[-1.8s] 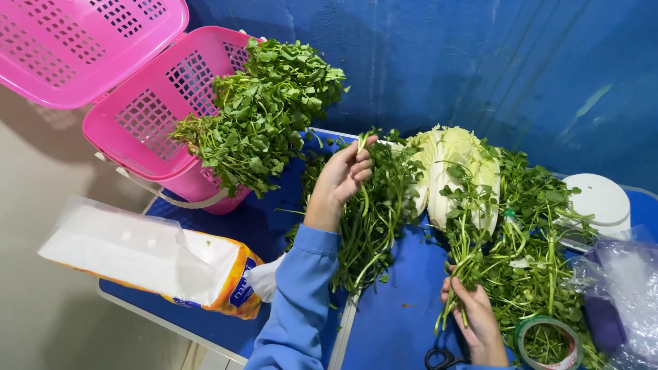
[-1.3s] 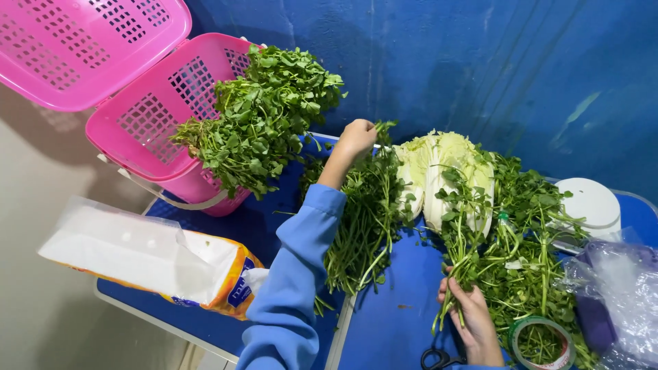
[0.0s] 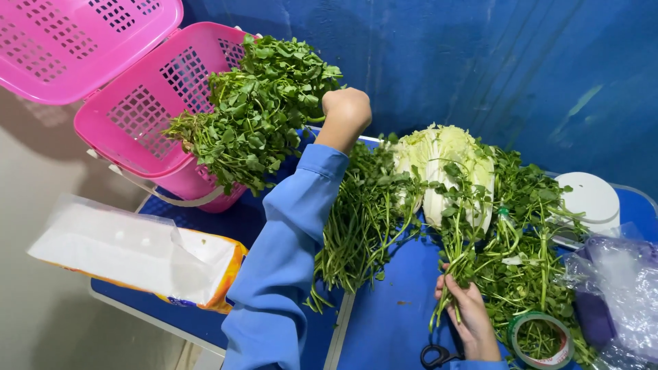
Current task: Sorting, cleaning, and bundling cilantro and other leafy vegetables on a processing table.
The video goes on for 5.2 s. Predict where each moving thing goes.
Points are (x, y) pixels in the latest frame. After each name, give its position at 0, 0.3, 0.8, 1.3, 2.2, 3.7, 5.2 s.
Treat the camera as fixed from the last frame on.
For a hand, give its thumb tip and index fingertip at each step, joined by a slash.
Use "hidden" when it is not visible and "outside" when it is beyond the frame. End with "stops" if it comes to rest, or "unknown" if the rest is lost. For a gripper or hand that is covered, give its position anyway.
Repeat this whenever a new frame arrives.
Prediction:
bunch of leafy green stems: (460, 247) (460, 246) (465, 251) (464, 252) (532, 297) (466, 260) (452, 261)
leafy green sprig: (347, 103) (392, 110) (458, 196) (435, 223) (354, 175) hidden hidden
left hand: (355, 114)/(359, 119) (384, 83)/(374, 94) (450, 220)/(456, 230) (428, 254)/(437, 265) (326, 217)/(363, 186) (457, 288)/(445, 284) (444, 282)/(435, 292)
right hand: (447, 276)/(442, 267) (448, 275)/(443, 267) (449, 274)/(445, 267) (450, 275)/(445, 267) (549, 332)/(538, 315) (457, 285)/(456, 281) (440, 290)/(438, 286)

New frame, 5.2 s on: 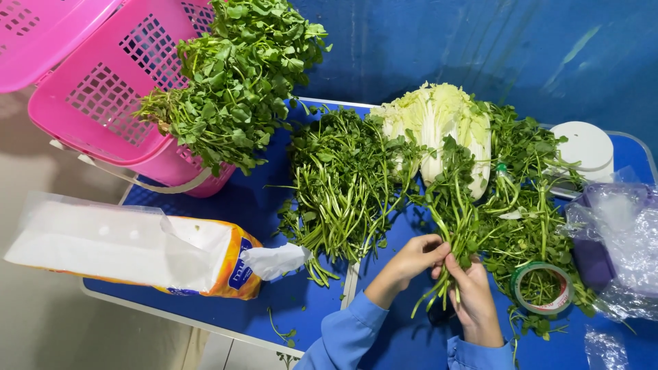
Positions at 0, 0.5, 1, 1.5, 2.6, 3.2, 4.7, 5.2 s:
bunch of leafy green stems: (459, 224) (453, 231) (454, 232) (467, 233) (473, 219) (473, 227) (490, 228) (457, 216)
left hand: (452, 246)/(443, 256) (435, 242)/(438, 254) (439, 245)/(437, 261) (421, 218)/(415, 240) (463, 262)/(471, 233) (457, 258)/(444, 243) (457, 270)/(463, 271) unknown
right hand: (448, 254)/(444, 250) (446, 258)/(440, 247) (449, 259)/(441, 254) (459, 261)/(461, 250) (470, 248)/(466, 238) (467, 249)/(463, 241) (482, 257)/(480, 267) (438, 240)/(444, 254)

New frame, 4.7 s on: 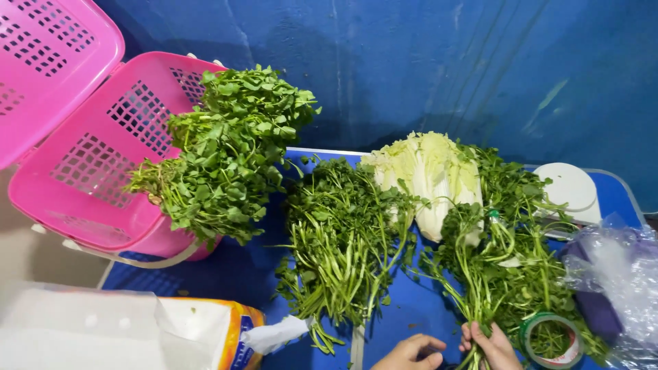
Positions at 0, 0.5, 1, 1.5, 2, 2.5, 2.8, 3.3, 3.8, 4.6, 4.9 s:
bunch of leafy green stems: (475, 286) (442, 281) (434, 275) (458, 265) (508, 204) (452, 250) (524, 240) (440, 333) (463, 340) (616, 326) (615, 323)
right hand: (470, 317)/(469, 327) (426, 307)/(433, 323) (422, 299)/(423, 311) (459, 289)/(465, 312) (490, 266)/(490, 284) (451, 285)/(452, 287) (520, 292)/(513, 295) (435, 368)/(435, 356) outside outside outside

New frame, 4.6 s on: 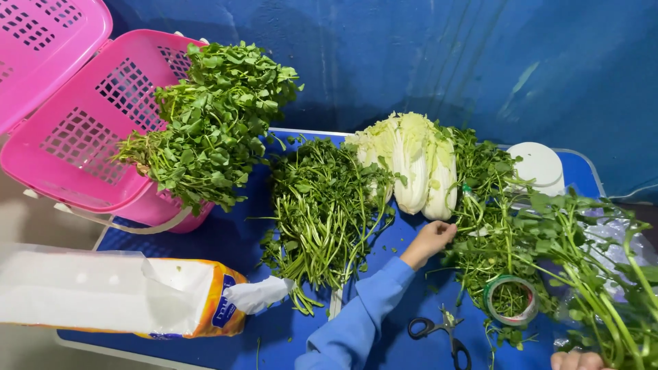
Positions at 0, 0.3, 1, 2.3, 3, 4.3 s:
bunch of leafy green stems: (586, 283) (589, 286) (569, 280) (424, 261) stops
long thin leafy green sprig: hidden (475, 232) (431, 230) hidden hidden hidden
left hand: (457, 226)/(452, 233) (480, 213)/(463, 233) (424, 256)/(412, 274) (414, 279)/(411, 294) (417, 285)/(410, 305) (419, 300)/(418, 301)
right hand: (625, 353)/(598, 359) (637, 339)/(617, 342) (579, 345)/(560, 353) (418, 285)/(422, 274) (420, 286)/(418, 278) (427, 287)/(421, 287)

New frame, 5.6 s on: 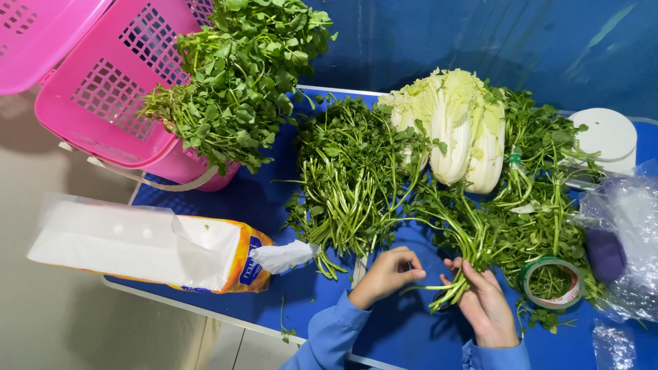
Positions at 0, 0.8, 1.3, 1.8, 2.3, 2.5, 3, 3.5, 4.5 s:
bunch of leafy green stems: (468, 236) (467, 236) (466, 235) (473, 236) (470, 237) (463, 244) (451, 241) (441, 237) (504, 229)
left hand: (426, 274)/(419, 275) (404, 264)/(401, 270) (399, 257)/(394, 265) (404, 295)/(401, 291) (418, 277)/(416, 264) (443, 271)/(444, 270) (474, 291)/(480, 284) (468, 261)/(485, 267) (485, 326)/(499, 332)
right hand: (464, 263)/(466, 265) (465, 263)/(465, 266) (465, 262)/(463, 262) (476, 263)/(473, 261) (471, 265)/(468, 265) (457, 268)/(454, 270) (472, 293)/(467, 281) (467, 283)/(472, 246) (546, 224)/(527, 221)

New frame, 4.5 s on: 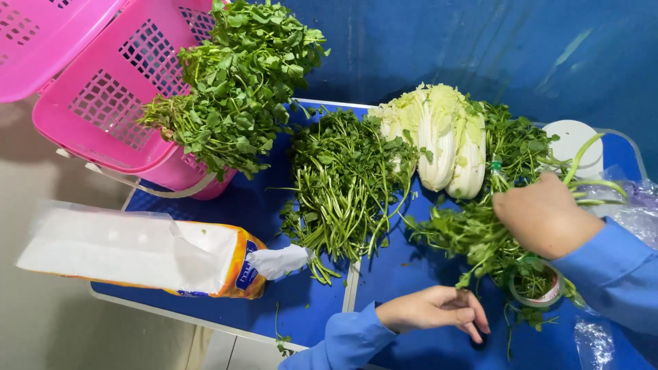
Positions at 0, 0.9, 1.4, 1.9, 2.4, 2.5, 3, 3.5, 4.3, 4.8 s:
bunch of leafy green stems: (488, 226) (473, 189) (479, 219) (490, 224) (482, 235) (481, 239) (482, 184) (469, 201) (436, 227) (427, 231)
left hand: (475, 314)/(487, 320) (439, 211)/(434, 185) (398, 203)/(403, 200) (439, 234)/(444, 224) (433, 233)/(439, 225) (424, 222)/(431, 205) (411, 228)/(413, 229) (477, 259)/(489, 237) (459, 245)/(468, 251) (444, 232)/(438, 254)
right hand: (526, 220)/(509, 218) (509, 185)/(478, 169) (552, 200)/(491, 188) (572, 210)/(508, 200) (548, 244)/(500, 213) (537, 250)/(500, 215) (528, 212)/(522, 199) (483, 228)/(483, 216) (434, 268)/(455, 231) (456, 272)/(452, 264)

